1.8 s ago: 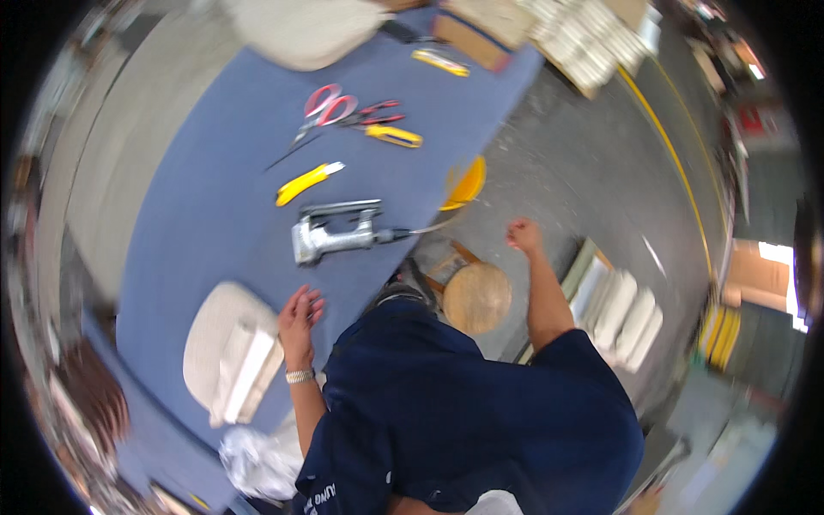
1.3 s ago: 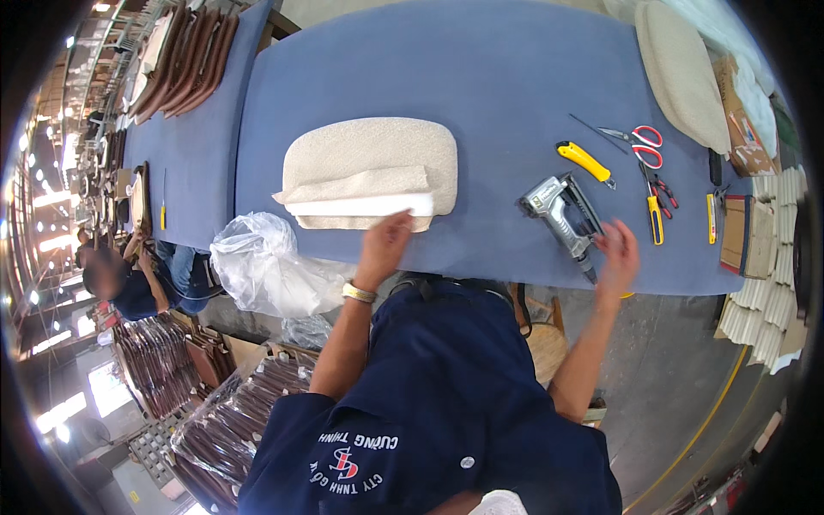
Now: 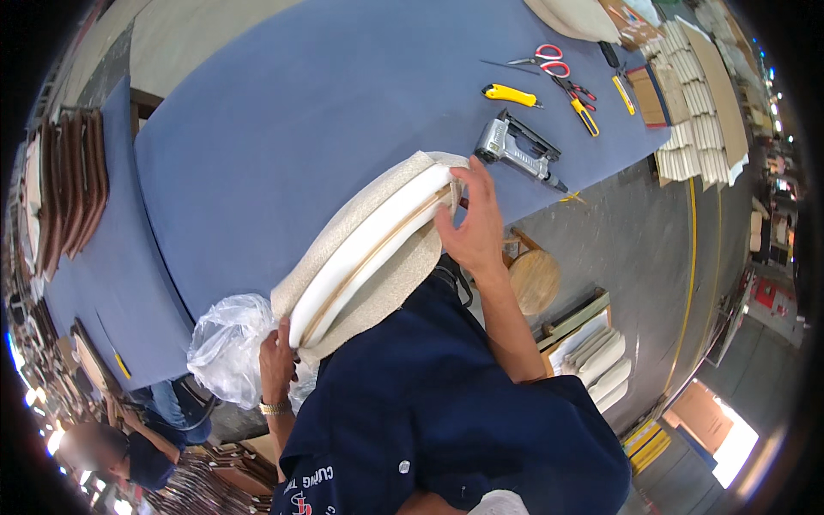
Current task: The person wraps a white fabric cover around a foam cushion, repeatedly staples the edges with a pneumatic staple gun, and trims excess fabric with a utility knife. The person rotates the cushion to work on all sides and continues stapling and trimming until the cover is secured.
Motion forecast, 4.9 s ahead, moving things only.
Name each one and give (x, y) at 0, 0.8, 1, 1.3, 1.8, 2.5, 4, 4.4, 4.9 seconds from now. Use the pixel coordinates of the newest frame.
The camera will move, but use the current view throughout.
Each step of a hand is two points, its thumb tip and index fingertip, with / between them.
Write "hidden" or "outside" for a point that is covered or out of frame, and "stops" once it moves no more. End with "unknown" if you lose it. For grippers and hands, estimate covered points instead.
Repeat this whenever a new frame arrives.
foam cushion with off-white fabric cover: (369, 251) (382, 254) (386, 255) (388, 244) (398, 158) (411, 93) (406, 89) (400, 81) (391, 116)
left hand: (283, 318)/(292, 339) (435, 220)/(441, 156) (438, 220)/(452, 158) (430, 205)/(445, 158) (427, 65)/(415, 47) (418, 25)/(428, 55) (390, 51)/(390, 55) (385, 59)/(386, 60) (373, 53)/(374, 55)
right hand: (439, 204)/(454, 171) (452, 189)/(467, 181) (470, 188)/(483, 181) (449, 193)/(456, 193) (440, 60)/(446, 58) (427, 58)/(433, 50) (407, 56)/(413, 40) (400, 83)/(402, 48) (390, 38)/(365, 42)

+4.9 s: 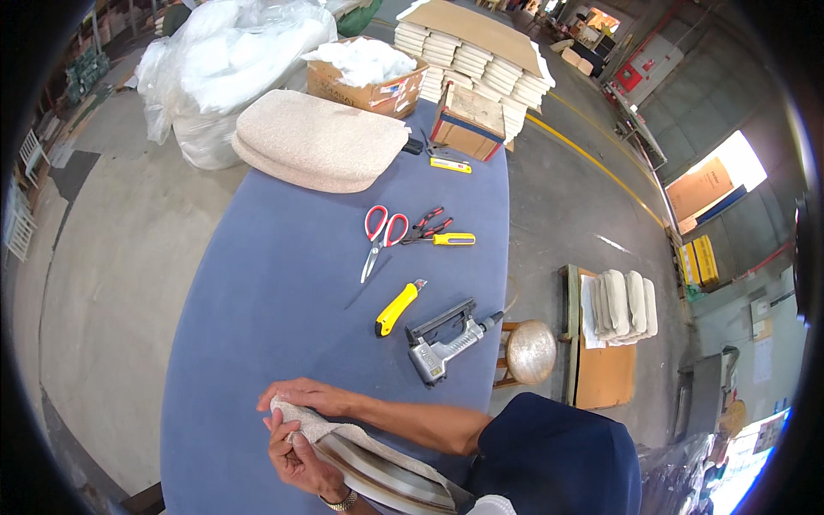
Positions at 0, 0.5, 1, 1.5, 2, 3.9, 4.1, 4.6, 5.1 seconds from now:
foam cushion with off-white fabric cover: (367, 461) (366, 471) (377, 478) (352, 483) (347, 478) (339, 481) (335, 478) (329, 484) (300, 476)
left hand: (295, 437)/(297, 435) (287, 442)/(292, 442) (278, 441)/(279, 439) (284, 463)/(289, 469) (292, 462)/(296, 473) (275, 410)/(282, 393) (278, 415)/(279, 394) (282, 437)/(270, 415) (271, 471)/(248, 434)
right hand: (279, 395)/(266, 411) (267, 407)/(266, 412) (264, 413)/(257, 411) (279, 419)/(258, 408) (281, 442)/(256, 414) (306, 425)/(292, 426) (309, 432)/(295, 432) (315, 463)/(285, 447) (421, 379)/(408, 350)

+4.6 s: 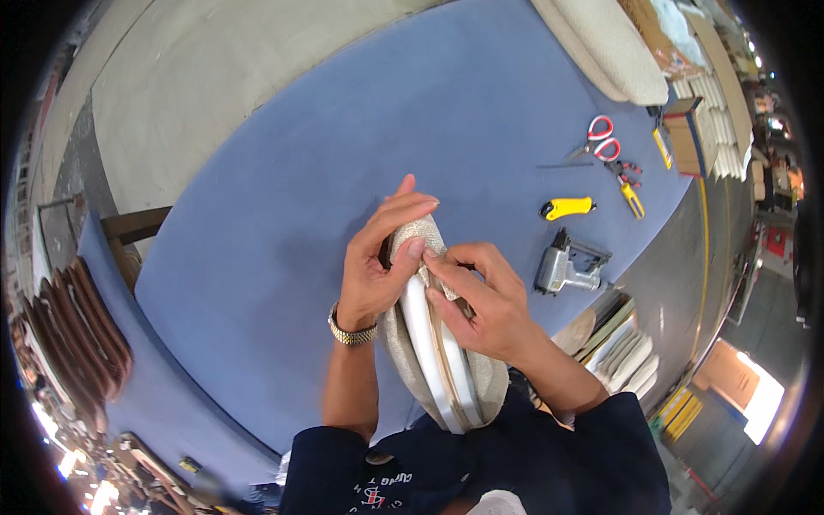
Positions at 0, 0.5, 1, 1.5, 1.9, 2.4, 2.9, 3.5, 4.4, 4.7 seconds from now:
foam cushion with off-white fabric cover: (438, 331) (416, 302) (429, 309) (425, 320) (422, 322) (421, 316) (420, 311) (409, 304) (390, 344) (388, 325)
silver pneumatic staple gun: (572, 267) (572, 267) (566, 264) (534, 275) (507, 287) (507, 291) (502, 283) (494, 261) (520, 252) (522, 278)
left hand: (419, 241)/(430, 208) (384, 274)/(375, 209) (415, 258)/(409, 207) (416, 260)/(414, 194) (417, 269)/(413, 191) (424, 265)/(411, 188) (423, 265)/(411, 185) (417, 264)/(400, 177) (308, 277)/(304, 210) (308, 228)/(272, 211)
right hand: (435, 295)/(429, 258) (544, 282)/(556, 251) (571, 294)/(573, 252) (521, 316)/(493, 223) (507, 320)/(455, 236) (507, 336)/(458, 243) (499, 318)/(454, 230) (485, 284)/(439, 213) (508, 278)/(511, 234) (460, 280)/(463, 237)

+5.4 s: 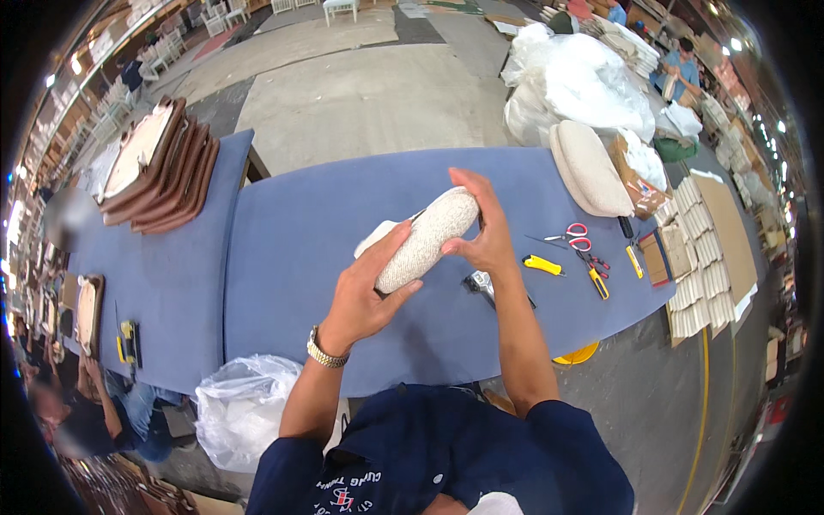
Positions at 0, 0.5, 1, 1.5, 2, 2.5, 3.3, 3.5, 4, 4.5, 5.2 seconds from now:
foam cushion with off-white fabric cover: (418, 241) (361, 228) (347, 250) (345, 341) (373, 344) (405, 330) (416, 337) (414, 339) (404, 336) (399, 339) (431, 283)
left hand: (418, 275)/(408, 219) (360, 216)/(349, 198) (359, 272)/(321, 244) (355, 401)/(306, 387) (374, 425)/(342, 415) (428, 321)/(411, 283) (385, 303)/(382, 305) (409, 290)/(398, 297) (406, 272)/(400, 286) (400, 280)/(395, 288) (447, 266)/(416, 220)
right hand: (433, 246)/(455, 163) (361, 222)/(382, 182) (309, 158)/(335, 195) (354, 233)/(359, 251) (395, 216)/(386, 241) (446, 239)/(427, 240) (459, 254)/(441, 259) (452, 252)/(434, 257) (430, 272)/(421, 251) (400, 263)/(415, 265) (442, 236)/(407, 221)

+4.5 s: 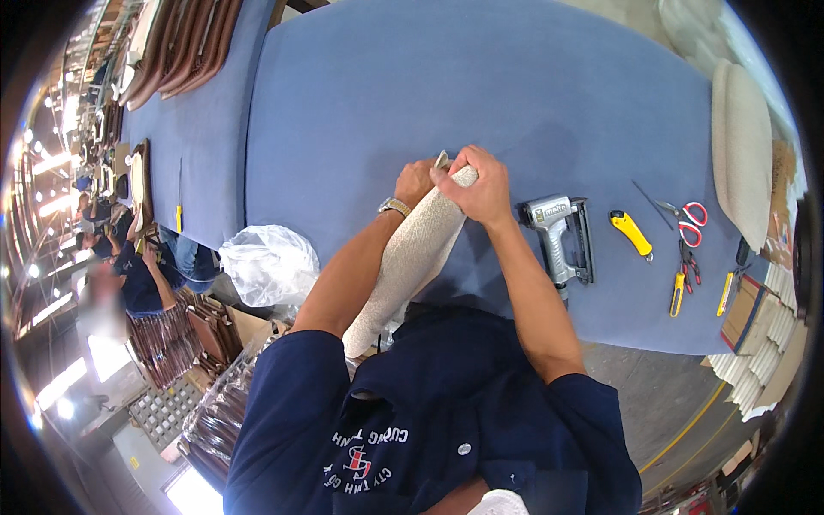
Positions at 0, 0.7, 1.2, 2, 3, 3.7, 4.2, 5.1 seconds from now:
foam cushion with off-white fabric cover: (412, 257) (418, 276) (365, 323) (330, 302) (364, 225) (369, 225) (364, 240) (401, 269)
left hand: (449, 169)/(442, 174) (405, 323)/(404, 185) (376, 385)/(285, 285) (276, 316)/(208, 317) (309, 147)/(346, 137) (341, 177)/(334, 178) (323, 281)/(335, 263) (355, 296)/(366, 280)
right hand: (428, 175)/(456, 177) (476, 192)/(432, 138) (409, 314)/(386, 212) (365, 290)/(348, 271) (350, 228)/(353, 185) (392, 224)/(393, 200) (464, 220)/(454, 204) (477, 257)/(480, 259)

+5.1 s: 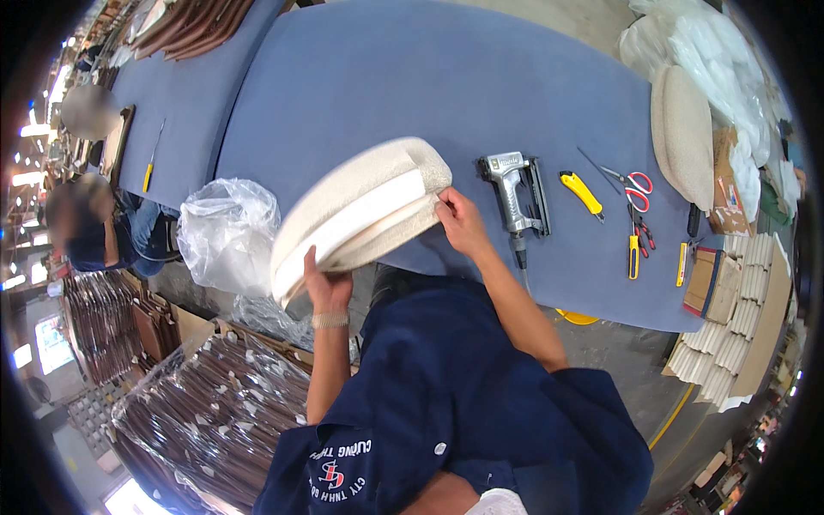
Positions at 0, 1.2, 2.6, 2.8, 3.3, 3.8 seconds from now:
foam cushion with off-white fabric cover: (360, 219) (399, 239) (408, 242) (407, 244) (414, 245) (419, 235)
left hand: (310, 246)/(322, 238) (438, 219)/(430, 195) (442, 227)/(465, 190) (446, 233)/(467, 196) (445, 227)/(470, 171) (435, 220)/(455, 180)
right hand: (435, 206)/(439, 210) (453, 194)/(455, 190) (472, 204)/(480, 203) (473, 205)/(478, 223) (469, 199)/(466, 217) (494, 190)/(487, 200)

